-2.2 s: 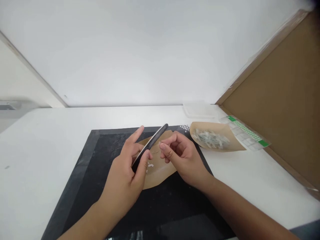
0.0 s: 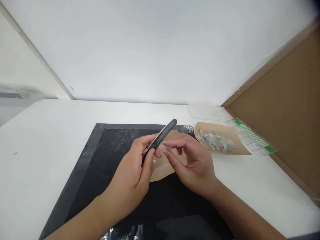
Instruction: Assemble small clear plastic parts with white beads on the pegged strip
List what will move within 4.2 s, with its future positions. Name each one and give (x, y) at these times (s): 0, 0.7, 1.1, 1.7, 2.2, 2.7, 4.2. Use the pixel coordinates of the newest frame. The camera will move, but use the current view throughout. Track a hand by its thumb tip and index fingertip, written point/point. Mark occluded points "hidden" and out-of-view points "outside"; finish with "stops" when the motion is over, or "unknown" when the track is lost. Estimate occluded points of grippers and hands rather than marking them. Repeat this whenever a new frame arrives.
black nail file: (157, 142) (157, 149) (158, 148) (155, 148) (154, 149) (154, 148) (157, 147)
left hand: (153, 152)/(154, 136) (158, 153)/(160, 165) (157, 155)/(161, 165) (154, 155)/(164, 155) (155, 154)/(160, 164) (155, 156)/(164, 155) (154, 158)/(163, 151)
right hand: (166, 152)/(164, 147) (166, 148)/(168, 156) (166, 148)/(167, 158) (164, 146)/(165, 158) (166, 143)/(167, 155) (167, 142)/(167, 152) (166, 143)/(165, 153)

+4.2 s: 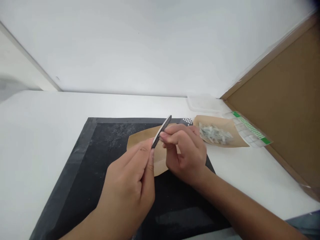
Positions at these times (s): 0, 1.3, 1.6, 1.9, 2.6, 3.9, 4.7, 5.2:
black nail file: (155, 143) (152, 138) (152, 140) (155, 143) (155, 145) (152, 144) (155, 145) (148, 136)
clear plastic nail tip: (160, 135) (164, 137) (166, 139) (162, 142) (160, 138) (157, 141) (155, 149) (161, 143)
left hand: (152, 154)/(162, 147) (151, 149)/(158, 139) (151, 149)/(158, 140) (154, 152)/(162, 143) (156, 154)/(165, 147) (156, 152)/(166, 145) (152, 154)/(163, 143) (146, 146)/(153, 144)
right hand: (165, 137)/(164, 149) (168, 137)/(169, 143) (168, 141)/(171, 143) (165, 143)/(167, 146) (167, 138)/(167, 148) (165, 141)/(165, 153) (165, 142)/(166, 153) (166, 143)/(167, 149)

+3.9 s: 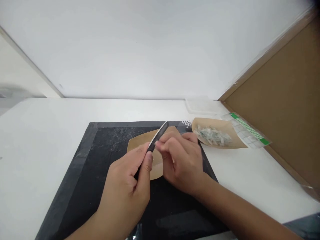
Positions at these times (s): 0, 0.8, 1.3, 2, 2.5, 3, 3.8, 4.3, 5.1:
black nail file: (150, 147) (154, 148) (147, 139) (157, 146) (157, 147) (155, 149) (147, 139) (150, 140) (149, 136)
clear plastic nail tip: (155, 144) (154, 152) (160, 146) (162, 146) (162, 144) (157, 149) (170, 138) (172, 137) (179, 136)
left hand: (154, 155)/(164, 148) (151, 157)/(161, 146) (145, 150)/(152, 147) (153, 156)/(163, 146) (155, 157)/(167, 145) (153, 158)/(163, 147) (147, 148)/(149, 138) (148, 148)/(151, 139) (147, 146)/(151, 136)
right hand: (163, 144)/(164, 155) (164, 145)/(164, 155) (164, 145)/(165, 152) (165, 147)/(167, 151) (166, 147)/(167, 152) (165, 146)/(166, 157) (172, 141)/(171, 136) (172, 139)/(168, 133) (172, 140)/(176, 130)

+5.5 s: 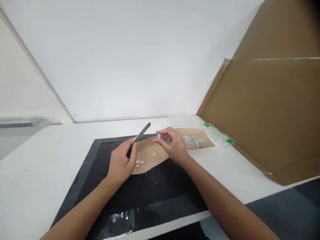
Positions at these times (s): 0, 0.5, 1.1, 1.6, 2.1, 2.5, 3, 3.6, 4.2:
clear plastic nail tip: (158, 136) (159, 135) (183, 128) hidden hidden hidden hidden hidden hidden
right hand: (155, 139)/(157, 133) (158, 138)/(159, 133) (182, 127)/(183, 124) (193, 134)/(193, 135) (184, 133)/(185, 135) (184, 130)/(185, 133) (186, 128)/(187, 130) (181, 133)/(183, 134) (183, 132)/(182, 131)

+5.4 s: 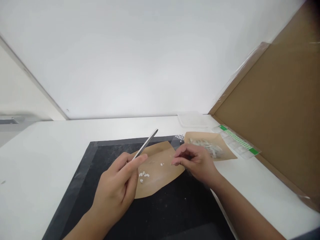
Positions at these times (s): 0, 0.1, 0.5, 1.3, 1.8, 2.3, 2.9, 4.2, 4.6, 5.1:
black nail file: (139, 152) (141, 154) (146, 157) (149, 158) (151, 159) (156, 163) (155, 166) (152, 165) (152, 166) (154, 170)
clear plastic nail tip: (173, 159) (167, 162) (160, 169) (157, 174) (158, 171) (162, 167) (163, 162) (162, 161) (163, 159) (166, 160)
left hand: (134, 167)/(146, 157) (136, 167)/(149, 161) (144, 171)/(155, 165) (150, 174)/(157, 173) (149, 176)/(158, 170) (145, 176)/(157, 164) (150, 175)/(161, 165) (152, 171)/(159, 168) (153, 173)/(160, 166) (155, 178)/(164, 171)
right hand: (170, 159)/(175, 159) (167, 162)/(171, 162) (162, 169)/(162, 170) (158, 177)/(157, 170) (161, 174)/(162, 174) (166, 169)/(168, 171) (166, 165)/(169, 167) (167, 162)/(163, 162) (167, 160)/(163, 160) (171, 164)/(170, 167)

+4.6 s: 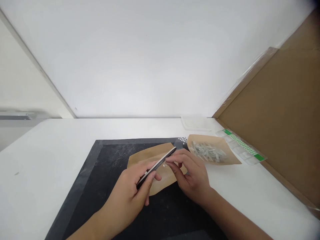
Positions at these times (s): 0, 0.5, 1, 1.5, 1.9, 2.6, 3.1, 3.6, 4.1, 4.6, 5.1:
black nail file: (155, 167) (158, 170) (161, 175) (158, 174) (155, 173) (155, 173) (153, 171) (152, 168) stops
clear plastic nail tip: (166, 160) (170, 162) (175, 164) (173, 162) (169, 164) (166, 162) (161, 163) (160, 161) (161, 157) (160, 156) (158, 159)
left hand: (156, 173)/(163, 167) (159, 178)/(167, 172) (162, 182)/(167, 175) (160, 176)/(162, 185) (156, 175)/(153, 189) (154, 176)/(156, 189) (154, 175)/(165, 175) (152, 172)/(162, 172) (152, 173)/(164, 165) stops
right hand: (171, 161)/(167, 161) (174, 165)/(173, 168) (179, 164)/(181, 171) (177, 163)/(178, 169) (173, 164)/(176, 172) (170, 161)/(172, 170) (166, 160)/(170, 171) (164, 158)/(167, 169) stops

